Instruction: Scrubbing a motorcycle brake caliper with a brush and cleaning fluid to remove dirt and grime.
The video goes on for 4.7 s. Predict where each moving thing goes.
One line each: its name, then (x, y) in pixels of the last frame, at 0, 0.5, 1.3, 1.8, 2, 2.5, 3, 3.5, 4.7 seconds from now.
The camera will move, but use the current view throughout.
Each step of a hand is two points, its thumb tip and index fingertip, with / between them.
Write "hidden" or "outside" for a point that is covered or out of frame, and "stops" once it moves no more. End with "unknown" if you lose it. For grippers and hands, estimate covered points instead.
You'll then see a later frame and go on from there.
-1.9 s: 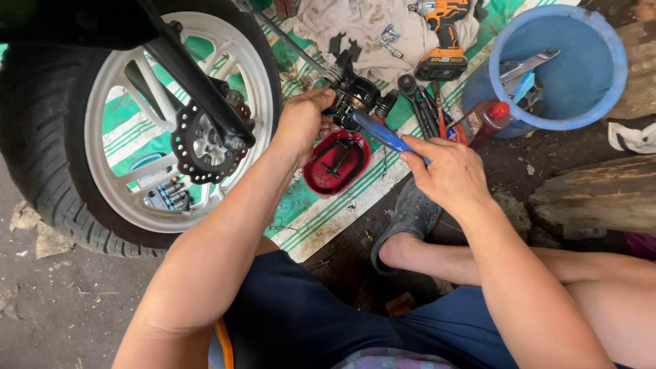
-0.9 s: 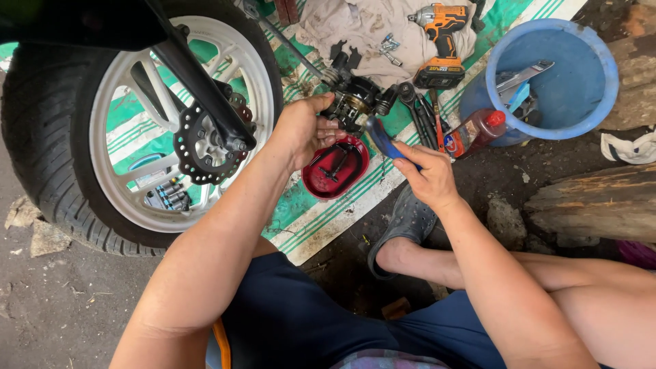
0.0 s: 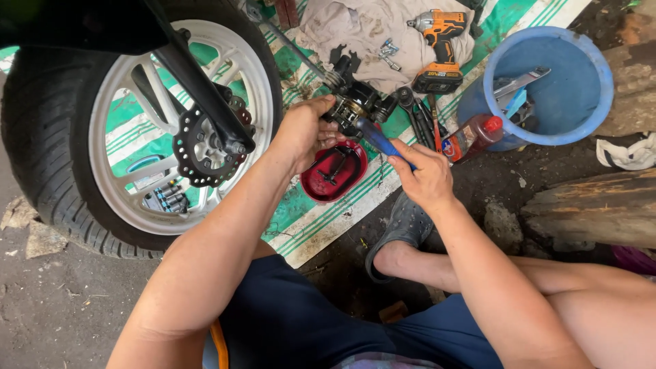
black brake caliper: (358, 104) (355, 107) (360, 104) (356, 104) (356, 103) (361, 104) (358, 101) (361, 103) (347, 93)
blue-handled scrub brush: (386, 145) (383, 151) (390, 148) (382, 145) (388, 153) (385, 145) (391, 150) (390, 144) (407, 157)
right hand: (390, 157)/(388, 141) (398, 169)/(398, 153) (395, 161)/(392, 146) (393, 163)/(392, 148) (401, 170)/(400, 158) (388, 157)/(388, 143) (400, 163)/(399, 150) (400, 161)/(401, 146) (408, 167)/(409, 154)

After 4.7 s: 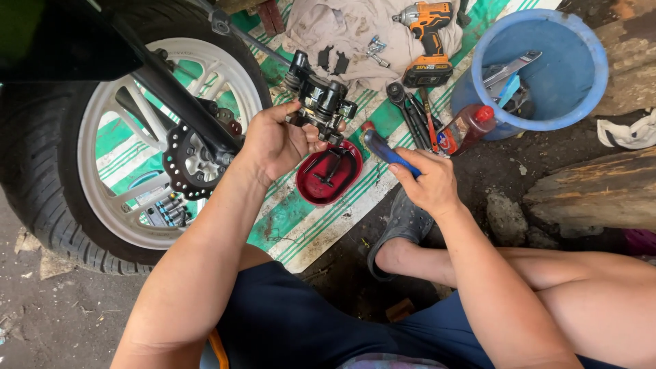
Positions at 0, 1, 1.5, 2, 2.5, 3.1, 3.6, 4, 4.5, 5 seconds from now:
black brake caliper: (322, 98) (340, 104) (338, 98) (342, 98) (350, 96) (349, 87) (357, 91) stops
blue-handled scrub brush: (391, 155) (380, 138) (378, 136) (389, 141) (348, 159) (355, 143) (363, 145) (357, 153) (361, 155) (342, 159)
left hand: (298, 99)/(302, 113) (313, 104)/(317, 103) (311, 103)/(313, 102) (318, 104)/(317, 99) (324, 100)/(331, 98) (332, 97)/(328, 109) (338, 98)/(335, 107) (335, 98)/(332, 103) (337, 101)/(337, 100) (336, 106)/(330, 93)
right hand: (392, 164)/(392, 151) (389, 152)/(395, 135) (383, 154)/(390, 140) (392, 160)/(398, 150) (349, 180)/(351, 165) (357, 165)/(363, 148) (363, 170)/(366, 153) (366, 170)/(362, 157) (367, 171)/(364, 158) (338, 176)/(340, 161)

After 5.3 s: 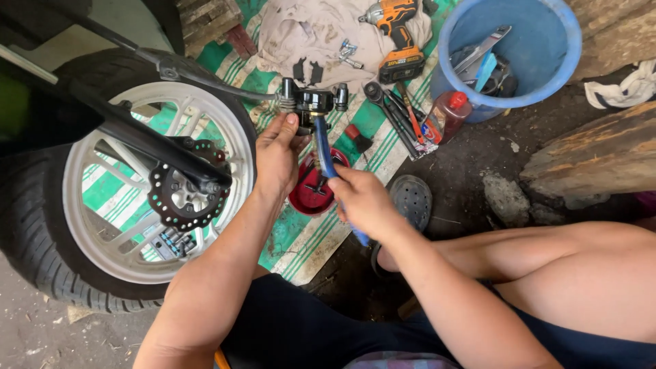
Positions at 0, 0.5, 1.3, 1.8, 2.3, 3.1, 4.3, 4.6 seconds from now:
black brake caliper: (314, 103) (316, 101) (317, 94) (295, 87) (316, 95) (326, 93) stops
blue-handled scrub brush: (326, 164) (331, 152) (336, 142) (363, 193) (331, 172) (341, 169) (332, 171) (337, 148)
left hand: (292, 115)/(288, 108) (294, 112)/(297, 110) (296, 109)/(300, 110) (272, 96)/(286, 112) (289, 105)/(294, 115) (296, 102)/(302, 103) (305, 112)/(304, 98) (306, 111)/(303, 98)
right hand: (333, 180)/(328, 168) (328, 178)/(331, 161) (333, 164)/(340, 147) (370, 198)/(359, 194) (347, 170)/(346, 177) (358, 181)/(351, 170) (341, 183)/(334, 163) (344, 176)/(345, 150)

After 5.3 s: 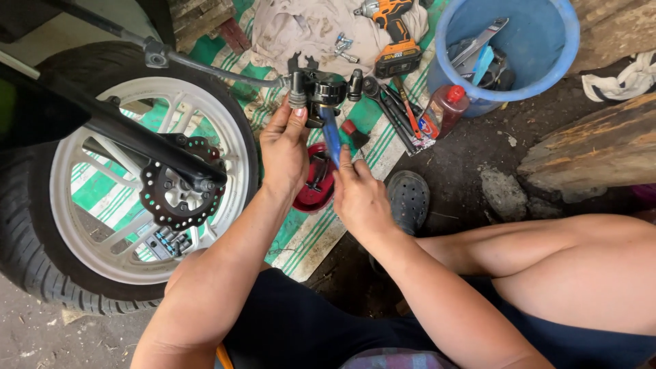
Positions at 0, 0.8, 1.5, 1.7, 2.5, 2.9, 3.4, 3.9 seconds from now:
black brake caliper: (325, 91) (321, 90) (317, 93) (313, 91) (298, 94) (314, 107) (311, 96) (305, 105)
blue-handled scrub brush: (334, 149) (336, 149) (333, 166) (339, 158) (321, 161) stops
red-capped bottle of cleaning fluid: (444, 110) (444, 110) (444, 110) (444, 110) (444, 110) (447, 104) (403, 89) (363, 82)
left hand: (301, 107)/(296, 92) (293, 104)/(299, 101) (291, 102)/(298, 100) (290, 98)/(292, 96) (276, 102)/(274, 95) (291, 117)/(291, 105) (294, 108)/(289, 100) (280, 115)/(291, 100)
right hand: (335, 175)/(338, 146) (339, 176)/(337, 149) (344, 161)/(342, 167) (350, 153)/(347, 157) (420, 140)/(446, 135) (431, 113)/(460, 97) (428, 105)/(423, 64) (385, 61)/(373, 47)

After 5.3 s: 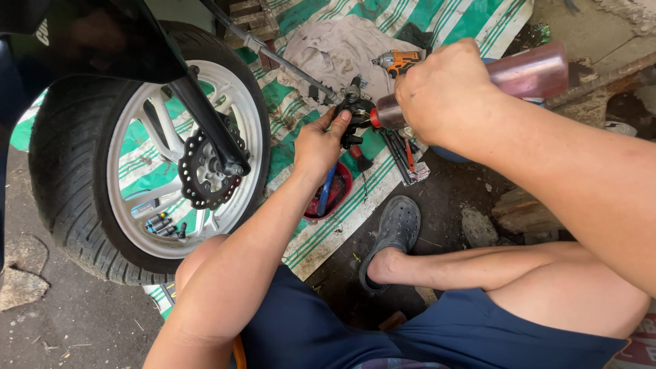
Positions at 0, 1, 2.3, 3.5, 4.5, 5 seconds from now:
black brake caliper: (355, 113) (360, 114) (359, 111) (347, 115) (353, 143) (331, 154)
red-capped bottle of cleaning fluid: (477, 88) (480, 82) (548, 120) (638, 134) (564, 136) (448, 111)
left hand: (347, 115)/(334, 114) (345, 120)/(339, 109) (321, 120)/(331, 111) (313, 129)/(321, 125) (330, 155)/(328, 139) (324, 172)/(305, 161)
right hand: (424, 102)/(427, 96) (432, 93)/(436, 88) (467, 139)/(463, 118) (466, 149)/(462, 129) (486, 171)/(486, 143) (419, 151)/(423, 119)

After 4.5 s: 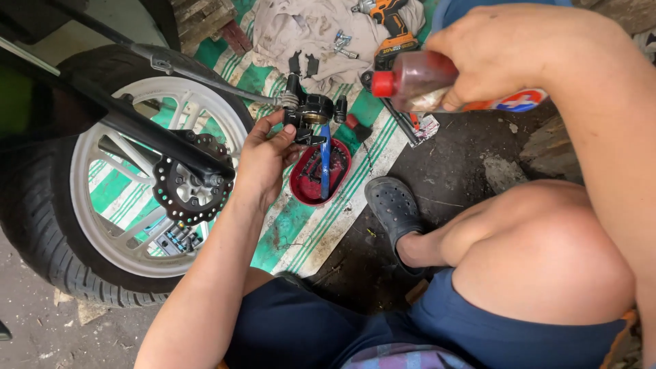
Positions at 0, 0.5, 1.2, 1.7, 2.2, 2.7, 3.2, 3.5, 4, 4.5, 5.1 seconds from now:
black brake caliper: (312, 112) (296, 129) (257, 130) (277, 131) (242, 134) (224, 135) (219, 135) (211, 133) (204, 144) stops
red-capped bottle of cleaning fluid: (461, 82) (359, 83) (370, 80) (379, 81) (423, 34) (421, 118) (416, 113) (421, 108) (421, 118) (422, 124) (422, 124)
left hand: (289, 131)/(285, 113) (286, 153)/(268, 143) (279, 153)/(228, 147) (281, 153)/(240, 147) (227, 148)/(220, 136) (220, 142)/(202, 128) (216, 143)/(196, 126) (216, 145)/(188, 130) (242, 158)/(217, 141) (304, 205)/(293, 192) (305, 207)/(308, 192)
right hand: (460, 111)/(457, 75) (371, 109)/(369, 67) (388, 93)/(393, 52) (402, 94)/(406, 53) (449, 68)/(423, 11) (419, 142)/(437, 120) (412, 130)/(430, 111) (412, 127)/(432, 114) (418, 148)/(450, 125) (345, 177)/(336, 172) (355, 172)/(352, 172)

